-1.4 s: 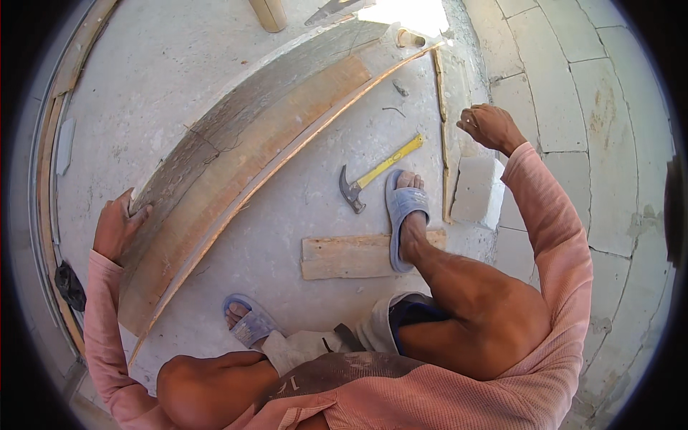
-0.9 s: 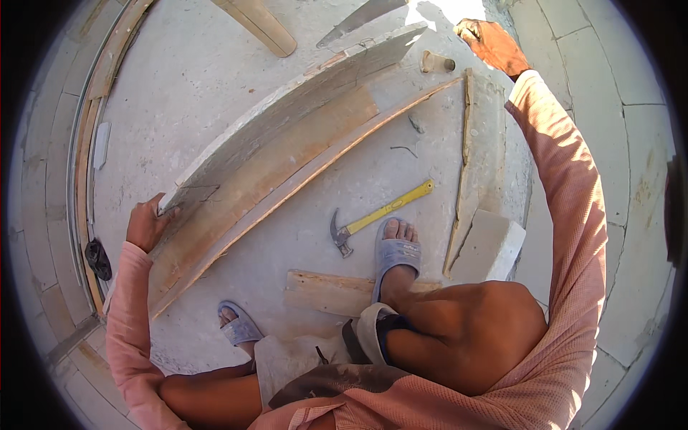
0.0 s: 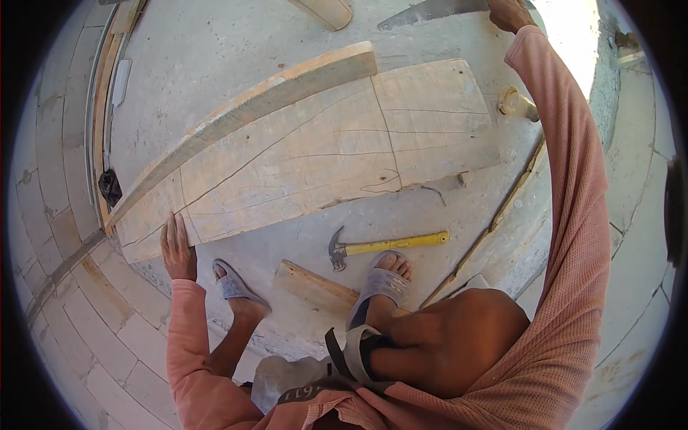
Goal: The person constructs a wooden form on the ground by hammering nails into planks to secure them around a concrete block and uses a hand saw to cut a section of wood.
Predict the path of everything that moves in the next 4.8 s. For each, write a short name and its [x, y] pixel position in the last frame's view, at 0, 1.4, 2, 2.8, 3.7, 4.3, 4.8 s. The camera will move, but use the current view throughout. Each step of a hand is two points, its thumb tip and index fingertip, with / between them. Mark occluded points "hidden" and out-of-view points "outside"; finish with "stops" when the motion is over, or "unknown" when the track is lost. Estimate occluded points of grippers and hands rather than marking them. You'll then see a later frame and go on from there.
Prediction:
L-shaped wooden plank form: [296, 150] [274, 157] [241, 159] [253, 139] [241, 155] [245, 148] [246, 144]
hand saw with red handle: [457, 6] [516, 195] [500, 171] [526, 271] [441, 188] [446, 198] [475, 224]
left hand: [180, 234]/[179, 212] [275, 78]/[257, 81] [263, 82]/[247, 71] [254, 79]/[239, 58] [330, 181]/[320, 108] [333, 174]/[321, 109] [329, 170]/[317, 103]
right hand: outside [517, 193]/[524, 193] [483, 236]/[504, 243] [504, 364]/[501, 359] [443, 308]/[466, 278] [445, 325]/[470, 294] [463, 350]/[491, 323]

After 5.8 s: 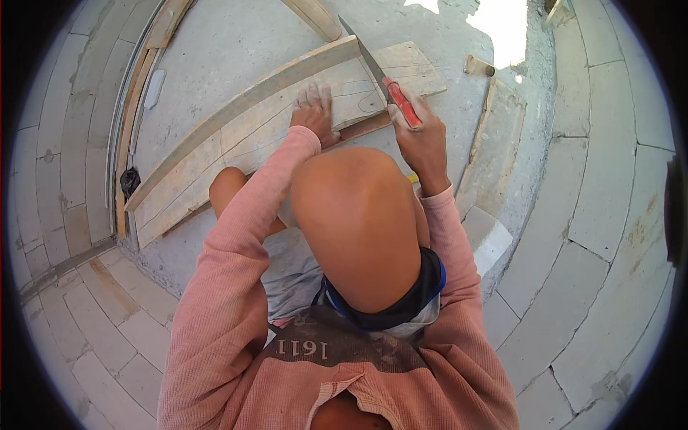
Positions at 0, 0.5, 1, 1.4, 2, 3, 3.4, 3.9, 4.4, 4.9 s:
hand saw with red handle: [382, 80] [376, 80] [415, 149] [383, 90] [377, 70] [380, 75] stops
left hand: [334, 134]/[323, 86] [333, 134]/[321, 86] [326, 130]/[315, 83] [330, 131]/[319, 85] [335, 130]/[325, 84] [332, 126]/[323, 84] [339, 126]/[327, 87] stops
right hand: [398, 118]/[405, 96] [400, 124]/[405, 100] [444, 199]/[457, 172] [400, 126]/[410, 102] [393, 106]/[399, 85] [394, 116]/[400, 97] [400, 119]/[404, 99] [403, 116]/[407, 92] [399, 116]/[402, 95] [396, 123]/[402, 102]

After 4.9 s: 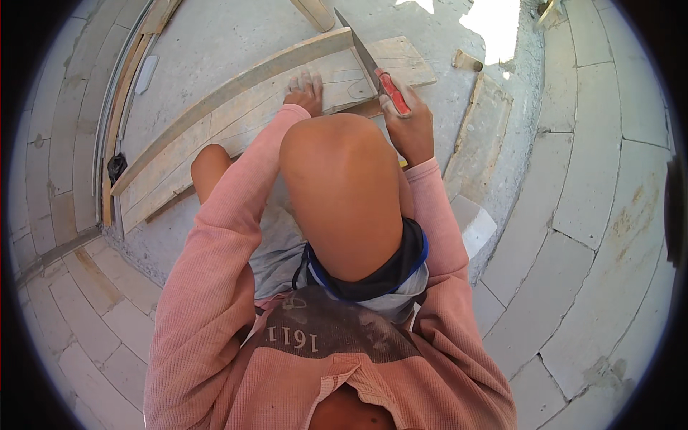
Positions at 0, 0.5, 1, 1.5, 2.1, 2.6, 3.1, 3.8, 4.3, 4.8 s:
hand saw with red handle: [373, 68] [379, 76] [380, 87] [384, 99] [403, 156] [409, 156] [408, 154] [404, 160] [402, 145] [392, 117]
left hand: [327, 112]/[315, 77] [331, 107]/[319, 77] [331, 116]/[315, 80] [324, 108]/[316, 78] [320, 105]/[312, 78] [329, 112]/[311, 78] [329, 82]/[317, 68] [333, 107]/[331, 77] [338, 115]/[333, 81] [336, 108]/[337, 80]
right hand: [385, 110]/[392, 91] [391, 119]/[396, 96] [397, 130]/[403, 108] [398, 154]/[407, 129] [414, 210]/[426, 184] [425, 216]/[438, 196] [424, 214]/[435, 193] [419, 222]/[436, 197] [418, 213]/[440, 187] [399, 146]/[410, 123]

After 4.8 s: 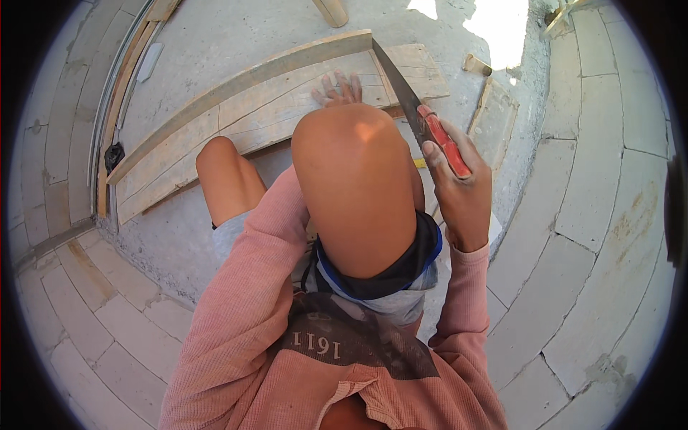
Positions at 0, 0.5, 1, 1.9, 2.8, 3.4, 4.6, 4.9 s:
hand saw with red handle: [418, 111] [399, 103] [407, 120] [415, 158] [399, 92] [410, 162] [407, 99] [417, 174]
left hand: [349, 102]/[352, 73] [345, 99]/[349, 76] [342, 96]/[345, 74] [341, 107]/[345, 83] [353, 114]/[356, 91] [349, 115]/[352, 93] unknown
right hand: [425, 140]/[435, 118] [415, 134]/[423, 111] [416, 157]/[427, 130] [432, 217]/[449, 189] [408, 131]/[416, 110] [417, 211]/[430, 185] [413, 152]/[424, 130] [425, 232]/[440, 208]

